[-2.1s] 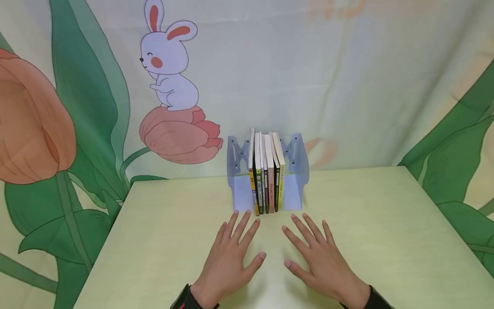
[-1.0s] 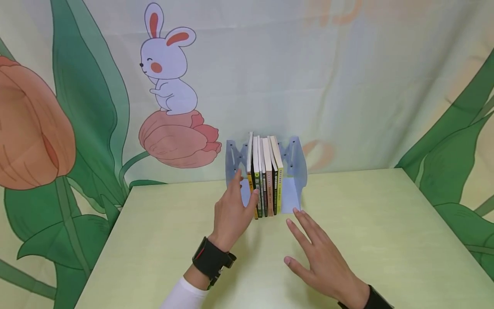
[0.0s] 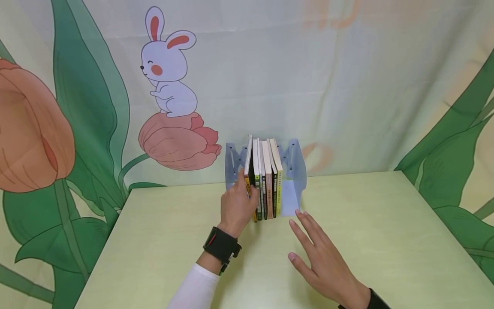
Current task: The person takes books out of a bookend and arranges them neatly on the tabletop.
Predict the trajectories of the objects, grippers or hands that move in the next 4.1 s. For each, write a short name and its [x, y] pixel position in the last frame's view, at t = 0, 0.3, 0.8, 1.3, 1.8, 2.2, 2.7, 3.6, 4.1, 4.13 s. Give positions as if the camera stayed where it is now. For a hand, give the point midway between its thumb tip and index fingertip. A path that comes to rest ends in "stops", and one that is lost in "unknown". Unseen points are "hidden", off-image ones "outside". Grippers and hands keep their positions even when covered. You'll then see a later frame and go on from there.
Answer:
blue geography encyclopedia book: [250, 175] [250, 174] [250, 175] [249, 176] [247, 178] [244, 181] [239, 183] [228, 201] [246, 215] [247, 215]
left hand: [243, 175] [243, 175] [244, 178] [243, 179] [242, 188] [240, 190] [233, 195] [220, 214] [232, 218] [233, 219]
right hand: [280, 228] [280, 228] [280, 227] [278, 225] [281, 219] [281, 220] [281, 216] [278, 214] [282, 212] [283, 212]

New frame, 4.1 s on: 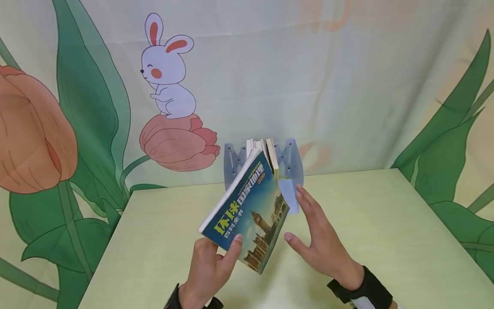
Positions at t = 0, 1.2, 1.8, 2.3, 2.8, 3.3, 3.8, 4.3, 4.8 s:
blue geography encyclopedia book: [248, 211] [267, 238] [269, 241] [276, 230] [277, 231] [276, 239] [276, 250] [276, 261] [277, 266]
left hand: [234, 215] [248, 226] [246, 223] [246, 219] [246, 216] [244, 220] [243, 232] [244, 237] [244, 242]
right hand: [282, 207] [286, 205] [291, 211] [298, 207] [295, 212] [292, 217] [289, 227] [288, 234] [287, 241]

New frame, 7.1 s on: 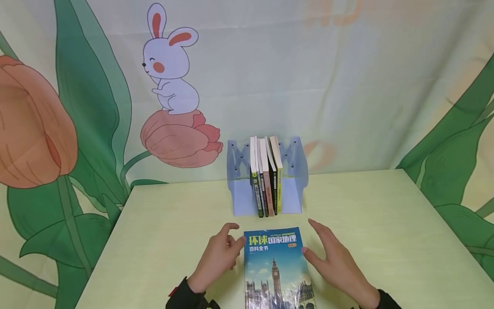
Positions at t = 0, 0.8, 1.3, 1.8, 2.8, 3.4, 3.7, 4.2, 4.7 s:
green Wimpy Kid book: [254, 175] [254, 175] [253, 174] [253, 175] [249, 173] [243, 181] [238, 184] [235, 192] [240, 200]
left hand: [239, 223] [247, 179] [248, 177] [246, 173] [245, 174] [237, 184] [232, 192] [229, 197] [230, 203]
right hand: [293, 225] [287, 226] [286, 226] [286, 226] [286, 224] [287, 221] [288, 221] [291, 219] [293, 213]

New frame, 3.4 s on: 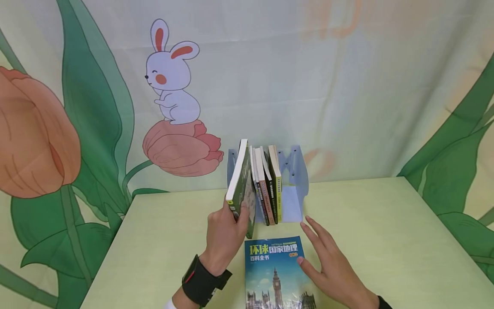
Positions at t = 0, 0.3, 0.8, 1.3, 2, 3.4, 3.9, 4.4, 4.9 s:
green Wimpy Kid book: [243, 189] [238, 193] [234, 200] [240, 208] [253, 222] [273, 242] [275, 245] [279, 247] [279, 249]
left hand: [237, 192] [232, 200] [229, 205] [230, 211] [236, 216] [257, 229] [254, 226] [249, 222] [245, 218]
right hand: [288, 229] [288, 230] [291, 227] [293, 221] [296, 213] [289, 212] [289, 213] [292, 216] [291, 221]

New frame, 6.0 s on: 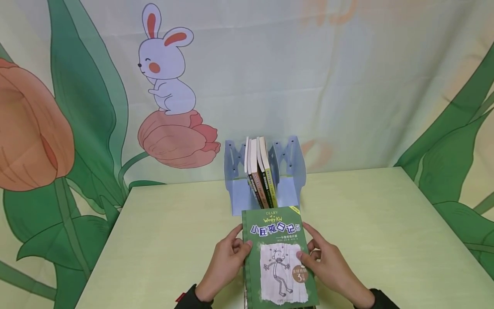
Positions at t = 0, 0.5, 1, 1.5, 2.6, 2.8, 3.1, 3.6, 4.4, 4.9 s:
green Wimpy Kid book: [278, 258] [277, 265] [277, 270] stops
left hand: [243, 223] [244, 229] [244, 235] [244, 235] [243, 237] [243, 236] [242, 236] [242, 235] [236, 210] [235, 192]
right hand: [288, 228] [286, 233] [286, 239] [284, 240] [284, 244] [284, 244] [283, 244] [285, 240] [286, 221] [286, 222]

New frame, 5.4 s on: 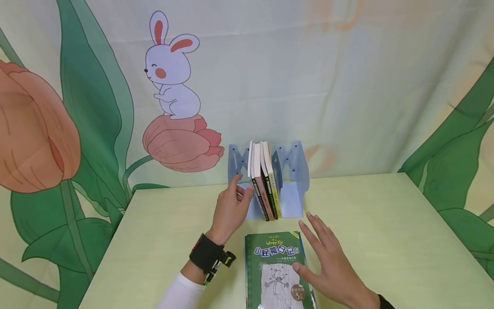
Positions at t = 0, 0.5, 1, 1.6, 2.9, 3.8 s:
thin white book with orange title: [250, 180] [251, 177] [247, 179] [250, 179] [245, 181] [240, 184]
left hand: [242, 177] [245, 171] [243, 178] [244, 181] [243, 189] [236, 193]

